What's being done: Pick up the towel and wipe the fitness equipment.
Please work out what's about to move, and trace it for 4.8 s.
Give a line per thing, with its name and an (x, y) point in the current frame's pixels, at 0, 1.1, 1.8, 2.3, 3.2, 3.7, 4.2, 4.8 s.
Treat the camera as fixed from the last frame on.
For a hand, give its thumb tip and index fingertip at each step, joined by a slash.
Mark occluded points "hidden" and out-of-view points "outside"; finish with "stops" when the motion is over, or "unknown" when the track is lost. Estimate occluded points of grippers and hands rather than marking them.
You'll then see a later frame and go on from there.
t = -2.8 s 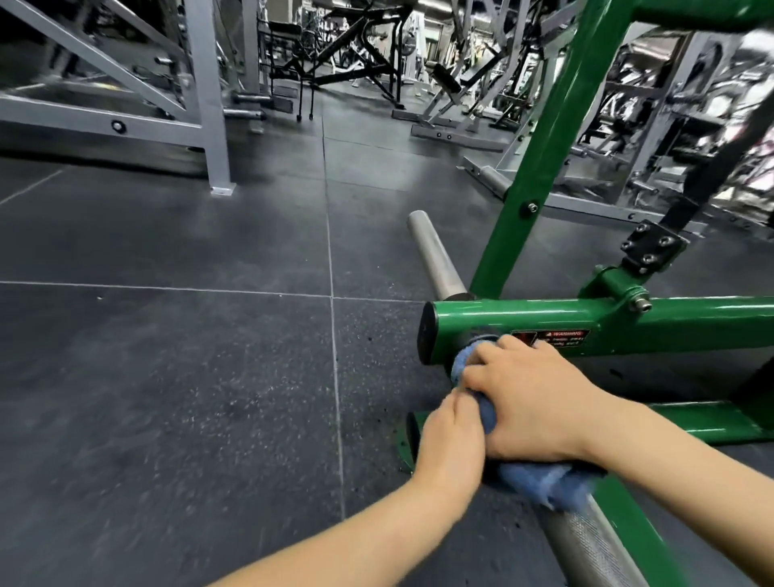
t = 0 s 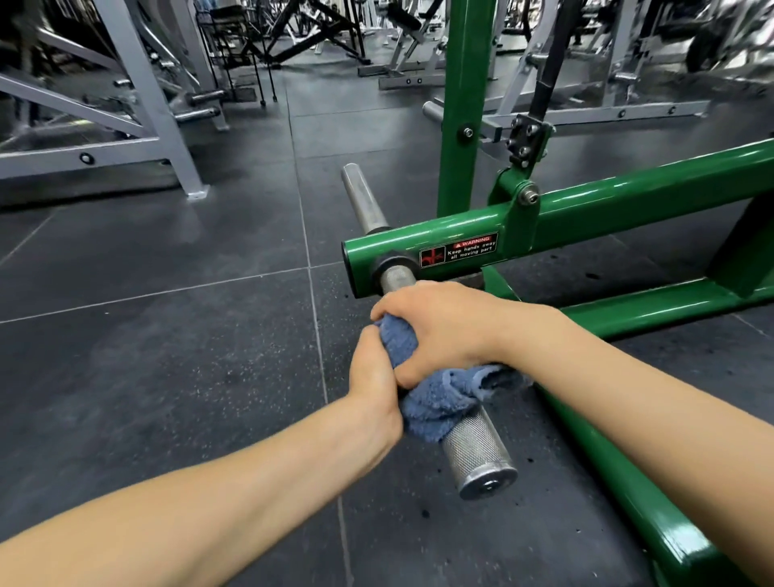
blue towel: (435, 387) (425, 283) (406, 298) (426, 302) (415, 310) (419, 312) (438, 317) (452, 322)
left hand: (386, 327)/(418, 328) (363, 282)/(378, 291) (375, 260)/(386, 280) (387, 260)/(391, 284) (372, 286)/(402, 263) (401, 266)/(428, 240) (401, 268)/(429, 243) (392, 233)/(441, 239)
right hand: (389, 381)/(368, 322) (390, 251)/(411, 266) (391, 250)/(419, 266) (407, 248)/(424, 273) (424, 249)/(427, 270) (425, 257)/(428, 267) (434, 266)/(432, 280) (436, 276)/(449, 286)

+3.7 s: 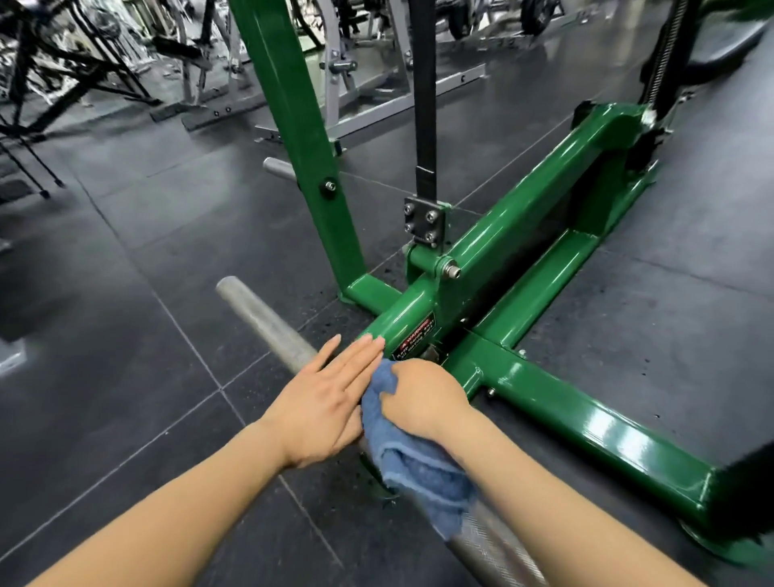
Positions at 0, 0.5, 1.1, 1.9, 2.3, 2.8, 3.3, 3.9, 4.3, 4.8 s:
blue towel: (414, 458) (430, 445) (447, 442) (389, 466) (356, 520) (280, 500) (280, 505) (326, 506) (312, 499) (288, 492)
left hand: (362, 405)/(372, 355) (363, 408)/(374, 357) (343, 390)/(390, 355) (339, 384)/(387, 377) (343, 388)/(385, 386) (353, 396)/(385, 384) (353, 404)/(386, 380) (351, 402)/(382, 389) (343, 403)/(380, 393) (326, 378)/(344, 325)
right hand: (384, 384)/(395, 398) (395, 385)/(401, 402) (401, 393)/(415, 391) (314, 498)/(322, 443) (316, 507)/(334, 471) (325, 457)/(348, 442) (342, 456)/(324, 470) (364, 447)/(358, 450) (369, 446)/(355, 451) (336, 430)/(352, 409)

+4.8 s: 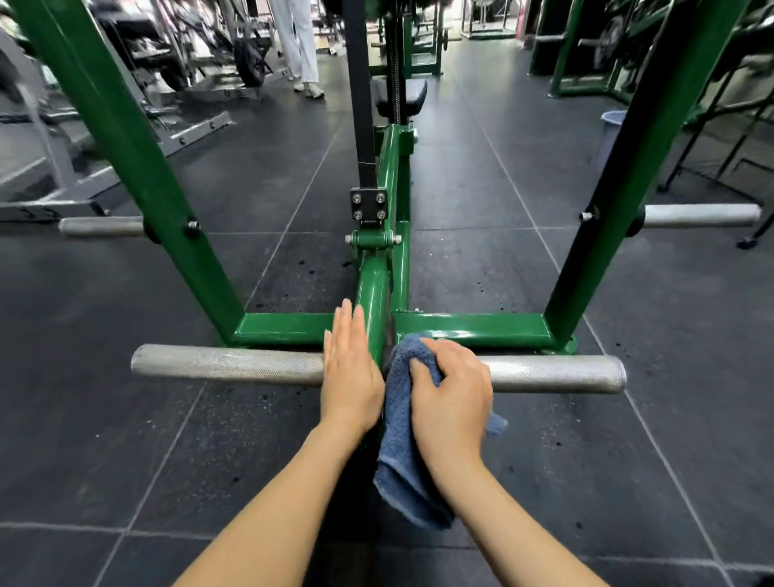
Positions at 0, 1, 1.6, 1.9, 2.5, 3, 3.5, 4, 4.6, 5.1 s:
blue towel: (406, 436) (383, 293) (388, 323) (377, 308) (382, 314) (404, 264) (399, 265) (392, 273) (385, 305) (384, 308)
left hand: (360, 352)/(353, 302) (378, 351)/(360, 313) (374, 353)/(353, 309) (377, 346)/(355, 314) (376, 347)/(343, 310) (385, 323)/(343, 301) (385, 323)/(345, 308) (384, 326)/(356, 323) (382, 332)/(349, 325) (382, 332)/(347, 324)
right hand: (416, 362)/(417, 342) (356, 310)/(366, 284) (352, 305)/(357, 291) (345, 285)/(360, 265) (350, 285)/(361, 271) (368, 274)/(368, 246) (362, 269)/(367, 244) (350, 275)/(360, 250) (345, 296)/(349, 278) (345, 301)/(350, 286)

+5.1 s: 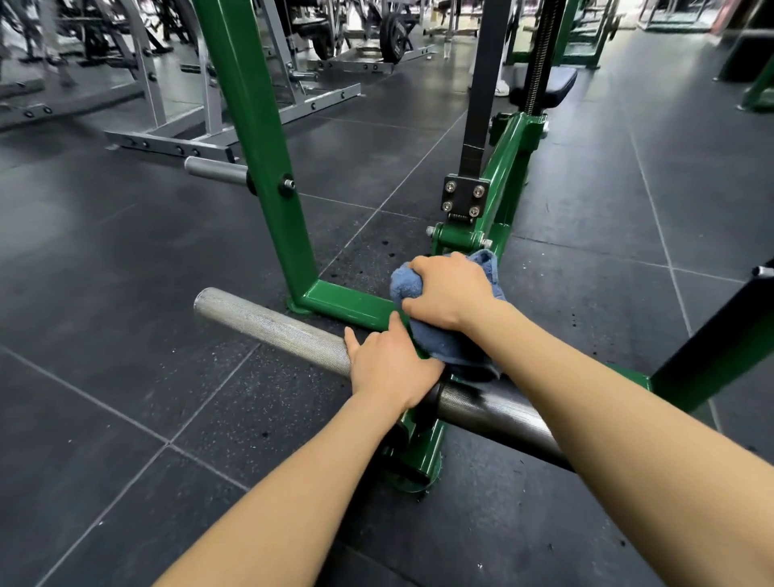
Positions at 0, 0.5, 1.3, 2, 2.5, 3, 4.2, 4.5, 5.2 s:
blue towel: (447, 321) (446, 315) (440, 351) (412, 403) (383, 454) (376, 460) (369, 469) (368, 503) (387, 476)
left hand: (438, 347)/(403, 326) (432, 344)/(382, 293) (351, 369)/(357, 324) (347, 384)/(356, 342) (357, 403)/(380, 418) (372, 411)/(384, 426) (353, 458)/(366, 470) (351, 469)/(367, 469) (364, 470)/(380, 463)
right hand: (406, 300)/(417, 285) (407, 287)/(410, 265) (391, 322)/(394, 295) (373, 370)/(370, 337) (348, 441)/(375, 415) (360, 440)/(398, 422) (358, 472)/(376, 443) (381, 473)/(415, 462) (382, 455)/(407, 437)

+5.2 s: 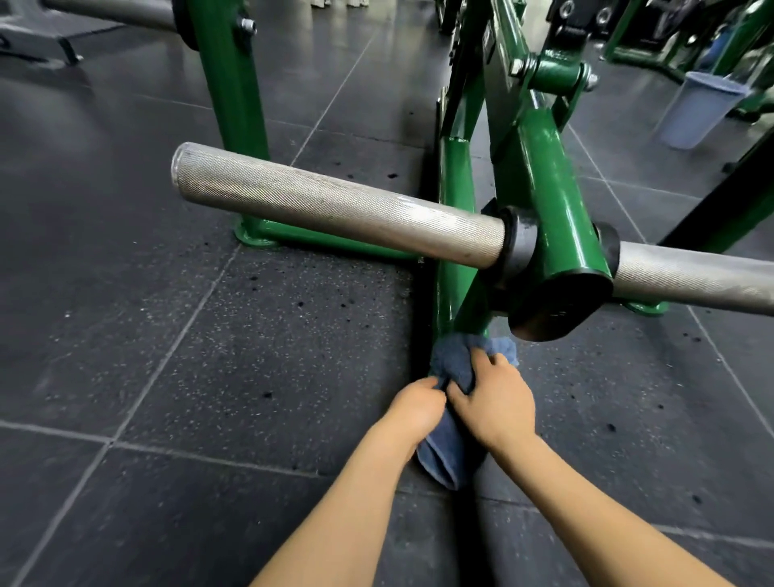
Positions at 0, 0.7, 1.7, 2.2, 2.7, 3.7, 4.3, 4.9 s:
blue towel: (460, 399) (497, 432) (452, 395) (491, 395) (501, 411) (458, 405) (503, 422) (500, 421)
left hand: (437, 398)/(442, 388) (459, 393)/(462, 385) (406, 364)/(407, 371) unknown
right hand: (450, 377)/(469, 352) (470, 400)/(483, 367) (406, 365)/(412, 342) (474, 404)/(459, 378) (492, 414)/(478, 388) (415, 350)/(415, 340) (500, 403)/(492, 372) (499, 413)/(490, 378)

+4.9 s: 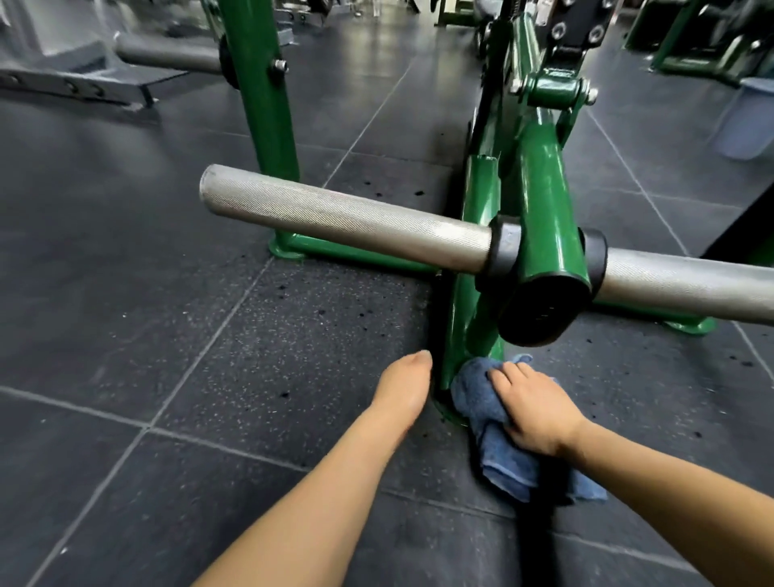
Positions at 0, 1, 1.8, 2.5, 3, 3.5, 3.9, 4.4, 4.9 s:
blue towel: (508, 433) (480, 277) (459, 331) (388, 317) (377, 318) (482, 146) (523, 290) (555, 272) (558, 262)
left hand: (421, 352)/(435, 361) (366, 256)/(386, 208) (382, 249)/(386, 210) (378, 246)/(393, 211) (418, 237)/(402, 223) (442, 213)/(411, 239) (448, 200)/(415, 240) (422, 210)/(422, 224) (409, 210)/(421, 220)
right hand: (507, 425)/(499, 389) (479, 271)/(508, 214) (425, 360)/(436, 303) (431, 291)/(436, 286) (431, 291)/(445, 281) (507, 125)/(557, 79) (465, 185)/(473, 195) (491, 200)/(474, 208) (499, 196)/(466, 200)

